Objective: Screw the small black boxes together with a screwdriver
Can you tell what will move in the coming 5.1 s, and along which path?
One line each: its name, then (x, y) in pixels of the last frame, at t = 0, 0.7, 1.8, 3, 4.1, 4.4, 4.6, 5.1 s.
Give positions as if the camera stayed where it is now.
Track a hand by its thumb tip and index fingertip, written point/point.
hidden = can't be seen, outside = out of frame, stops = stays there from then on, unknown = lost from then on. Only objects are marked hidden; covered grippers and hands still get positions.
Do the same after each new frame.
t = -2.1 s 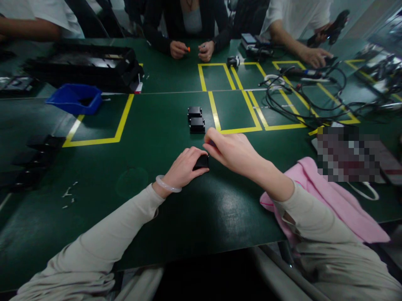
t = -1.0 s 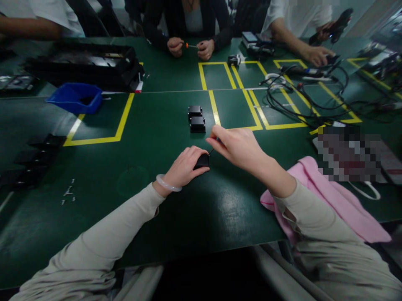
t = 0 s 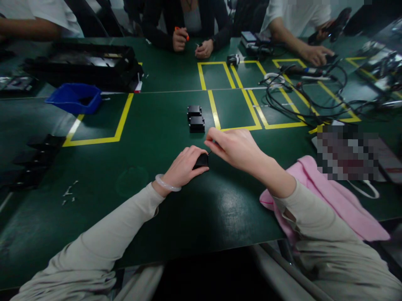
small black box: (202, 160) (203, 161) (199, 155) (204, 150) stops
thin screwdriver: hidden (214, 143) (209, 142) (229, 143) (234, 147) stops
left hand: (209, 168)/(206, 156) (212, 167)/(207, 156) (208, 163)/(199, 143) (209, 156)/(208, 141) (211, 157)/(211, 145) stops
right hand: (207, 141)/(208, 140) (210, 139)/(211, 139) (207, 140)/(205, 140) (226, 138)/(229, 140) (236, 138)/(235, 144) stops

